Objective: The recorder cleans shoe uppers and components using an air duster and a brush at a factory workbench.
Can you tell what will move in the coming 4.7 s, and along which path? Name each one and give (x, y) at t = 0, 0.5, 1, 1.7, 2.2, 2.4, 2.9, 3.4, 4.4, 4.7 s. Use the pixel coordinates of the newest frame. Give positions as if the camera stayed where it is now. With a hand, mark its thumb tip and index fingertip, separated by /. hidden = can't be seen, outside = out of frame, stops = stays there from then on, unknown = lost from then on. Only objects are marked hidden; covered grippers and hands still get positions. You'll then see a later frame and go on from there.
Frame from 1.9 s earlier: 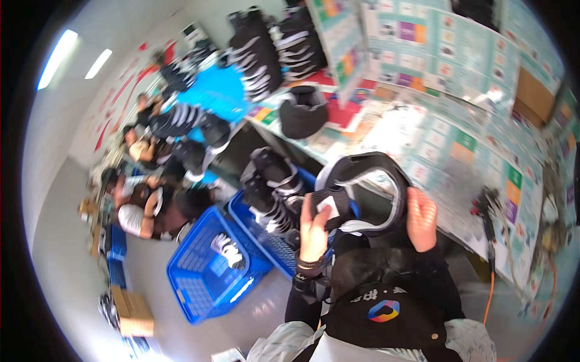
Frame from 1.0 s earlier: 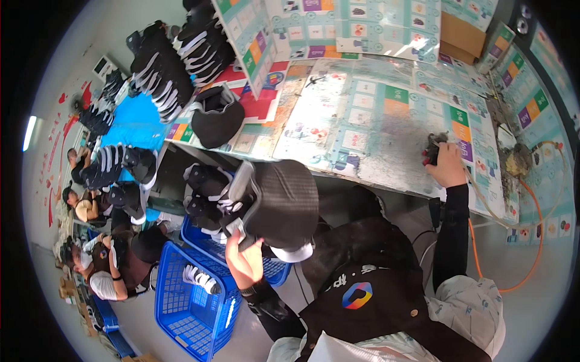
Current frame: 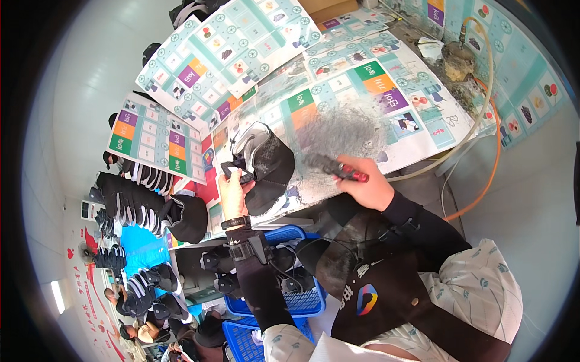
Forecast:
black shoe upper with grey lining: (263, 168) (248, 155) (260, 157) (271, 157) (271, 154) (240, 173) (197, 288) hidden hidden hidden
black and red air spray gun: (339, 168) (362, 167) (347, 190) (359, 180) (351, 193) (369, 137) (378, 122) stops
black shoe upper with grey lining: (186, 218) (186, 218) (186, 218) (186, 218) (186, 218) (186, 218) (186, 218) (187, 215) (181, 230) (187, 221)
left hand: (238, 168)/(237, 168) (215, 161)/(212, 156) (232, 150)/(229, 144) (244, 141)/(249, 133) (238, 142)/(243, 132) (215, 175)/(213, 161) (196, 308)/(191, 305) (192, 216)/(182, 212) (169, 231)/(163, 230) (170, 229)/(162, 227)
right hand: (339, 183)/(339, 173) (356, 185)/(353, 172) (353, 201)/(348, 191) (363, 199)/(356, 184) (359, 204)/(350, 189) (384, 142)/(374, 125) (365, 152)/(348, 136) (363, 173)/(350, 163) (213, 222)/(218, 216) (203, 215)/(206, 214)

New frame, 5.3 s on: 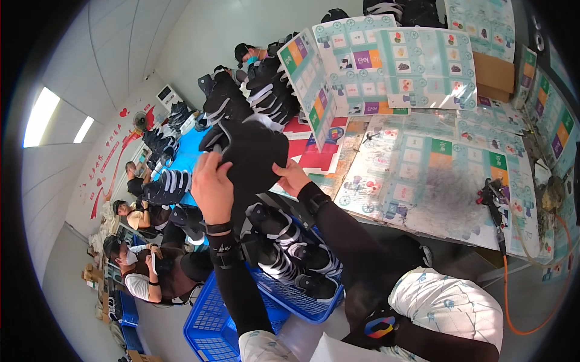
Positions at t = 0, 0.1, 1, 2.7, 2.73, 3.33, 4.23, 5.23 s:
black shoe upper with grey lining: (251, 154) (248, 162) (246, 161) (343, 220) (341, 220) (374, 268) (374, 278) (384, 192)
left hand: (228, 166)/(220, 165) (228, 161)/(221, 160) (227, 172)/(219, 173) (332, 261)/(313, 230) (326, 256)/(311, 229) (349, 273)/(347, 258) (340, 273)/(343, 276) (368, 206)/(391, 203)
right hand: (270, 167)/(265, 158) (269, 168)/(263, 160) (283, 163)/(269, 165) (374, 218)/(365, 216) (374, 221)/(365, 219) (393, 259)/(391, 250) (392, 255)/(394, 256) (421, 217)/(421, 218)

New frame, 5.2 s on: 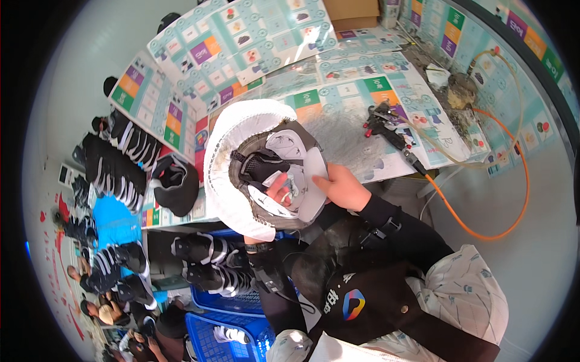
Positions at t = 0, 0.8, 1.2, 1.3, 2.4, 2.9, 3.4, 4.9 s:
black and red air spray gun: (386, 128) (382, 118) (387, 112) (370, 138) (378, 132) (366, 140) (359, 145) (351, 136)
black shoe upper with grey lining: (265, 170) (294, 135) (295, 129) (296, 132) (301, 130) (307, 114) (301, 122) (297, 134)
left hand: (253, 192)/(276, 178) (265, 122)/(266, 123) (267, 117)/(269, 118) (270, 117)/(272, 118) (269, 116)/(274, 110) (273, 100)/(275, 100) (279, 105)/(271, 103) (275, 103)/(265, 113)
right hand: (313, 178)/(315, 177) (389, 133)/(393, 119) (388, 131)/(386, 121) (365, 156)/(354, 138) (369, 149)/(368, 139) (366, 151)/(364, 143) (358, 159)/(356, 151) (358, 147)/(352, 141)

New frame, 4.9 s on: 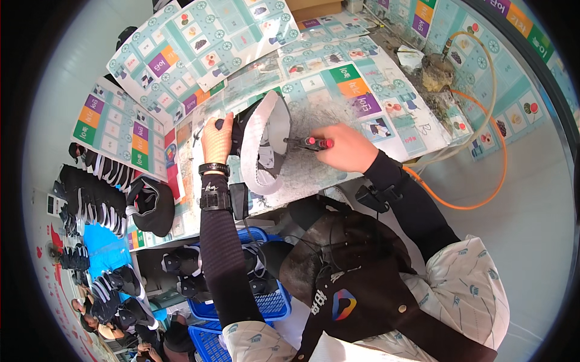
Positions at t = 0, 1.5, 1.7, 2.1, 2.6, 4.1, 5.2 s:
black and red air spray gun: (310, 143) (303, 177) (316, 157) (314, 177) (366, 133) (313, 152) (300, 152)
black shoe upper with grey lining: (259, 142) (254, 166) (255, 167) (253, 166) (252, 161) (247, 129) (225, 125)
left hand: (231, 114)/(223, 124) (226, 147)/(224, 145) (228, 147)/(225, 145) (225, 147)/(221, 145) (240, 168)/(234, 163) (271, 107)/(266, 101) (258, 138)/(256, 116)
right hand: (322, 151)/(316, 144) (311, 186)/(310, 180) (321, 166)/(320, 156) (322, 192)/(310, 181) (367, 151)/(356, 139) (320, 158)/(318, 150) (317, 157)/(313, 149)

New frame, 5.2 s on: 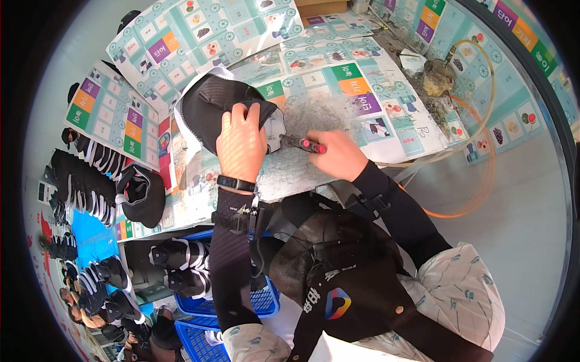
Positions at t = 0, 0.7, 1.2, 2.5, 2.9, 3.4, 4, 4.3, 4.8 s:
black and red air spray gun: (303, 144) (304, 147) (308, 157) (376, 135) (376, 135) (355, 127) (329, 146) (341, 158) (346, 154)
black shoe upper with grey lining: (225, 113) (224, 144) (231, 157) (229, 182) (233, 193) (221, 147) (248, 137) (249, 139) (243, 141)
left hand: (257, 128)/(257, 106) (245, 169)/(240, 159) (250, 187)/(244, 177) (185, 222)/(175, 213) (189, 235)/(173, 223) (176, 157)/(179, 151) (217, 124)/(220, 132) (218, 124)/(222, 133) (209, 129)/(211, 130)
right hand: (316, 151)/(312, 143) (313, 157)/(304, 146) (314, 170)/(307, 157) (266, 161)/(272, 148) (262, 148)/(250, 161) (365, 141)/(367, 124) (320, 169)/(319, 158) (328, 171)/(329, 159) (335, 168)/(335, 157)

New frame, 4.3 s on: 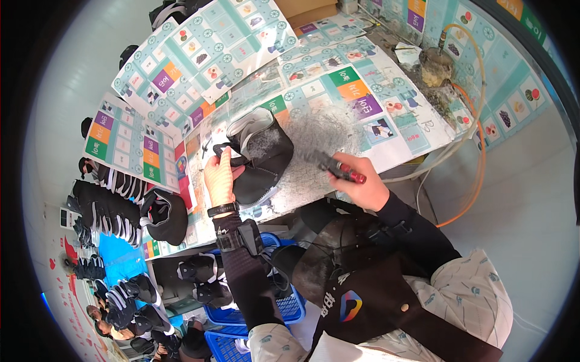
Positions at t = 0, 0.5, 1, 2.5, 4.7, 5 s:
black and red air spray gun: (337, 167) (343, 162) (346, 183) (335, 206) (347, 121) (347, 121)
black shoe upper with grey lining: (257, 157) (252, 159) (254, 151) (258, 153) (174, 296) hidden
left hand: (226, 147)/(231, 154) (219, 152)/(221, 153) (228, 132)/(219, 127) (235, 136)/(234, 125) (167, 317)/(170, 315) (101, 245)/(101, 238)
right hand: (332, 180)/(332, 168) (339, 175)/(338, 165) (344, 199)/(346, 190) (342, 218)/(337, 206) (338, 140)/(325, 125) (334, 161)/(322, 149)

